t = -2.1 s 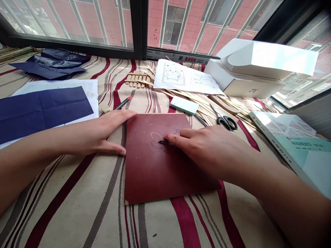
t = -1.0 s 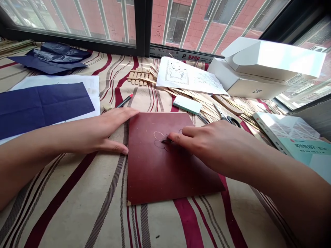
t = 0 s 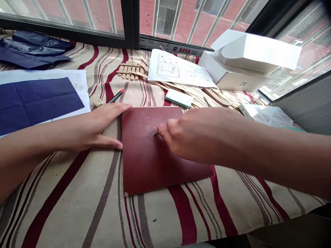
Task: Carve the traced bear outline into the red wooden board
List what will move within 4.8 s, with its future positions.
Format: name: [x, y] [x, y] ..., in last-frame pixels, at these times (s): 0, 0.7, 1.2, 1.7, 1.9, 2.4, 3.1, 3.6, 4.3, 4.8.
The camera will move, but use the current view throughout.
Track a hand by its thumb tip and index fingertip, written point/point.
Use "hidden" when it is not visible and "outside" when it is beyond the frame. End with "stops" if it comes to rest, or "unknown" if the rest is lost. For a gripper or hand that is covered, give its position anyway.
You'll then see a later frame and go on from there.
white and green sanding block: [179, 99] [179, 99] [179, 99] [180, 98] [177, 97] [164, 118] [170, 125] [177, 98] [185, 97] [185, 97]
black-handled needle file: [211, 127] [211, 127] [211, 127] [211, 127] [211, 127] hidden hidden hidden [213, 121] [208, 117]
wooden-handled carving knife: [157, 134] [154, 133] [154, 125] hidden hidden hidden hidden hidden hidden hidden
left hand: [126, 142]/[129, 108] [127, 142]/[131, 108] [126, 144]/[129, 104] [125, 140]/[128, 103] [130, 144]/[131, 103] [134, 153]/[135, 108] [131, 149]/[135, 109] [126, 140]/[129, 107] [125, 130]/[139, 128] [123, 123]/[134, 122]
right hand: [176, 139]/[172, 138] [174, 141]/[157, 129] [168, 127]/[159, 120] [189, 104]/[183, 98] [183, 99]/[174, 91] [174, 121]/[157, 117] [176, 129]/[157, 129] [187, 101]/[175, 91] [201, 115]/[200, 114] [199, 122]/[203, 122]

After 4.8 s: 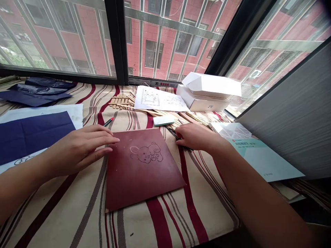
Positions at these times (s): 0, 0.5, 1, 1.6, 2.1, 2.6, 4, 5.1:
black-handled needle file: [178, 137] [200, 112] [159, 128] [156, 138] [157, 138] [161, 140] [167, 141] [165, 142]
left hand: [109, 147]/[119, 145] [114, 143]/[119, 136] [118, 144]/[121, 135] [113, 142]/[121, 136] [119, 146]/[126, 137] [123, 149]/[126, 137] [124, 149]/[127, 136] [123, 151]/[133, 143]
right hand: [177, 140]/[180, 140] [187, 122]/[187, 121] [154, 122]/[157, 129] [145, 133]/[149, 146] [132, 144]/[138, 149] [135, 145]/[141, 152] [139, 146]/[146, 153] [140, 148]/[147, 155]

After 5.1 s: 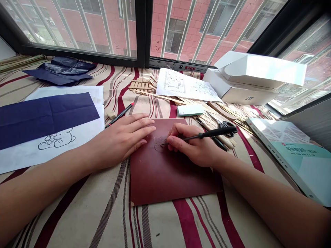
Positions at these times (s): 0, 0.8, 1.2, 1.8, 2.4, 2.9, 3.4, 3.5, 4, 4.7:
black-handled needle file: [201, 136] [218, 126] [198, 134] [196, 134] [201, 131] [191, 134] [193, 133] [192, 132] [194, 128] [203, 126]
left hand: [146, 140]/[156, 132] [145, 150]/[156, 137] [136, 135]/[140, 133] [142, 145]/[150, 143] [144, 148]/[154, 143] [145, 144]/[149, 126] [144, 144]/[149, 126] [144, 144]/[149, 125] [146, 145]/[150, 125] [146, 146]/[152, 128]
right hand: [166, 139]/[174, 148] [178, 118]/[186, 127] [164, 137]/[170, 144] [160, 138]/[167, 144] [167, 130]/[175, 139] [159, 136]/[165, 142] [159, 136]/[165, 144] [160, 134]/[165, 142] [160, 132]/[165, 141] [167, 130]/[176, 137]

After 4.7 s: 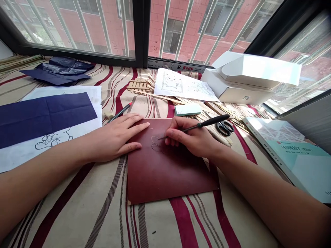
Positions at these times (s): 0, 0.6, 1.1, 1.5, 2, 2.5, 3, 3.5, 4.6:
black-handled needle file: [199, 125] [191, 126] [188, 126] [190, 126] [202, 121] [232, 110] [210, 120] [190, 117] [190, 127]
left hand: [143, 145]/[149, 127] [133, 141]/[142, 134] [138, 144]/[146, 128] [139, 144]/[144, 127] [140, 145]/[153, 133] [141, 150]/[154, 132] [137, 127]/[138, 114] [139, 134]/[144, 121] [144, 142]/[145, 122]
right hand: [163, 130]/[172, 137] [161, 128]/[166, 136] [158, 129]/[163, 138] [160, 130]/[166, 139] [166, 125]/[175, 131] [191, 98]/[200, 111] [169, 117]/[179, 126] [155, 126]/[167, 131] [158, 130]/[165, 140]

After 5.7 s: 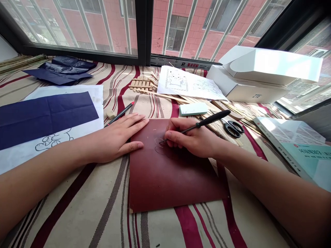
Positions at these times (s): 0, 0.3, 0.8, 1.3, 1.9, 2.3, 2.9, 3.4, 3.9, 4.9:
black-handled needle file: [198, 125] [198, 123] [201, 121] [202, 122] [195, 125] [196, 126] [199, 126] [201, 124] [203, 123] [209, 118]
left hand: [146, 143]/[147, 121] [146, 144]/[147, 121] [146, 144]/[147, 120] [146, 144]/[147, 121] [147, 142]/[147, 121] [147, 143]/[147, 121] [147, 143]/[147, 121] [146, 143]/[147, 121] [146, 144]/[147, 121] [141, 137]/[142, 121]
right hand: [164, 133]/[172, 141] [165, 134]/[174, 141] [167, 135]/[177, 142] [166, 137]/[178, 141] [160, 131]/[167, 139] [160, 132]/[167, 140] [164, 135]/[173, 143] [166, 136]/[176, 143] [168, 138]/[178, 142] [167, 124]/[179, 129]

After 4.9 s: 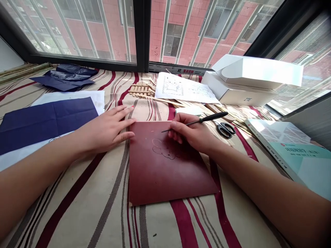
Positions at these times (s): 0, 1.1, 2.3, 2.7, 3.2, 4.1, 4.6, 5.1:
white and green sanding block: [189, 111] [189, 111] [189, 111] [189, 111] [186, 113] [164, 141] [189, 105] [187, 112]
black-handled needle file: [200, 121] [188, 128] [194, 125] [228, 125] [215, 139] stops
left hand: [140, 138]/[141, 124] [142, 140]/[138, 121] [141, 140]/[138, 120] [142, 152]/[156, 138] [139, 142]/[143, 123] [140, 138]/[145, 124] [136, 134]/[139, 122] [137, 132]/[137, 126]
right hand: [163, 126]/[174, 131] [159, 136]/[166, 142] [163, 138]/[174, 139] [202, 108]/[201, 110] [194, 117]/[184, 112] [176, 137]/[162, 134] [193, 113]/[185, 101] [216, 118]/[225, 122]

